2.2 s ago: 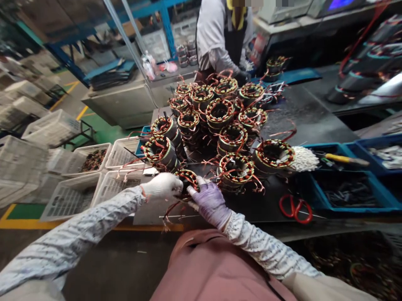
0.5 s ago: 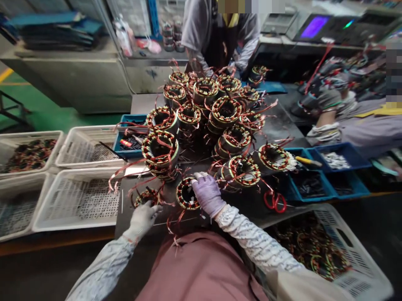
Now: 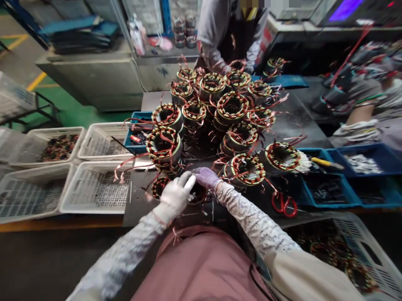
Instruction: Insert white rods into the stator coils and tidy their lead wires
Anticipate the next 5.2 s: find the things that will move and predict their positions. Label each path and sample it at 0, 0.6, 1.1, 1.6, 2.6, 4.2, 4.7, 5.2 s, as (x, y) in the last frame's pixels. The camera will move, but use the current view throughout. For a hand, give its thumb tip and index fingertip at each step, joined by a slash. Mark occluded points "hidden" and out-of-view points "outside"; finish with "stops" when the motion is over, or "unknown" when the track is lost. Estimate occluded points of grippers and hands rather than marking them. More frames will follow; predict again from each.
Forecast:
copper-wound stator with red leads: (195, 191) (192, 187) (194, 186) (188, 192) (155, 187) stops
left hand: (183, 194)/(190, 181) (197, 192)/(197, 192) (207, 207)/(203, 210) (197, 208)/(198, 205) (162, 200)/(167, 197) (193, 201)/(193, 198) (201, 181)/(202, 186) (191, 185)/(191, 185)

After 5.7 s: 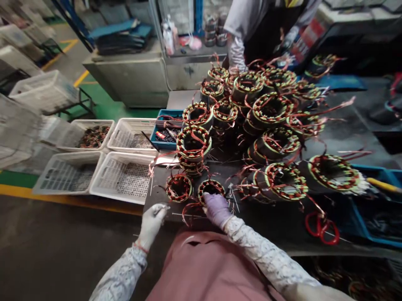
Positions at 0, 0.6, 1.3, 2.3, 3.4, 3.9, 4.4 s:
copper-wound stator with red leads: (211, 193) (176, 183) stops
copper-wound stator with red leads: hidden (210, 193) (222, 200) (226, 202) (230, 202) stops
left hand: (167, 210)/(166, 211) (162, 213)/(160, 211) (223, 220)/(225, 217) (226, 197)/(220, 192) (225, 198)/(222, 198) (227, 198)/(222, 195) (227, 207)/(226, 207)
right hand: (206, 207)/(204, 197) (168, 197)/(169, 196) (222, 200)/(223, 197) (229, 215)/(224, 205) (229, 210)/(226, 204) (230, 207)/(225, 202) (226, 210)/(224, 205)

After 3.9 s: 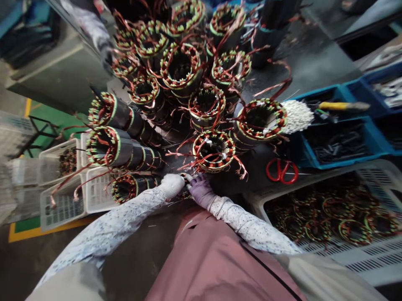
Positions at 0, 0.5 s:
left hand: (185, 181)/(182, 179) (185, 189)/(185, 189)

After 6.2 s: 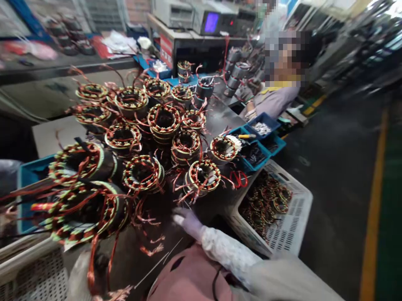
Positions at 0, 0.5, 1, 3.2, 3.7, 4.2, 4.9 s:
stack of copper-wound stators: (203, 177) (219, 174) (189, 196) (196, 192) stops

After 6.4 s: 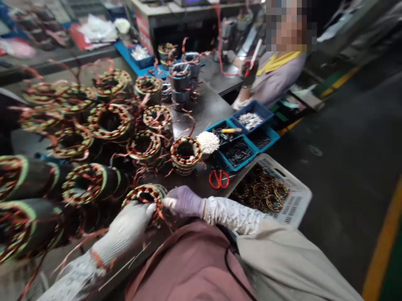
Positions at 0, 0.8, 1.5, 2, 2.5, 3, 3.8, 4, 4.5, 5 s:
small black insulating sleeve: (161, 201) (170, 202) hidden hidden hidden hidden hidden hidden hidden hidden
small black insulating sleeve: hidden hidden (179, 195) (167, 197) (168, 200) (168, 202) hidden hidden hidden hidden
small black insulating sleeve: hidden hidden hidden hidden hidden hidden hidden (218, 170) (172, 197) (173, 197)
left hand: (154, 228)/(155, 214) (155, 214)/(149, 204) (158, 216)/(163, 197) (159, 215)/(162, 198) (157, 216)/(163, 199) (156, 217)/(163, 202) (157, 215)/(160, 197) stops

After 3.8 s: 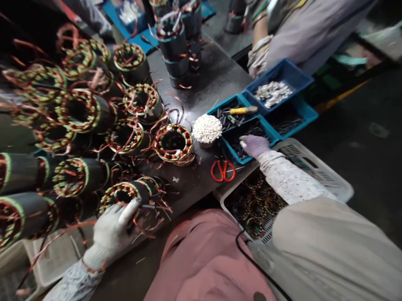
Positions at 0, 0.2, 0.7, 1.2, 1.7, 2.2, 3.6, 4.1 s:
small black insulating sleeve: hidden (215, 165) (161, 193) (162, 192) (160, 191) (154, 187) (162, 185) (165, 185)
left hand: (137, 215)/(138, 198) (137, 215)/(137, 200) (138, 216)/(138, 199) (138, 216)/(139, 199) (137, 214)/(139, 197) (132, 214)/(132, 193) (131, 216)/(134, 201) (129, 216)/(133, 204)
right hand: (241, 143)/(239, 141) (216, 162)/(214, 163) (163, 195)/(161, 190) (165, 193)/(162, 188) (160, 195)/(158, 190) (157, 190)/(157, 193) (165, 186)/(163, 184) (165, 186)/(163, 188)

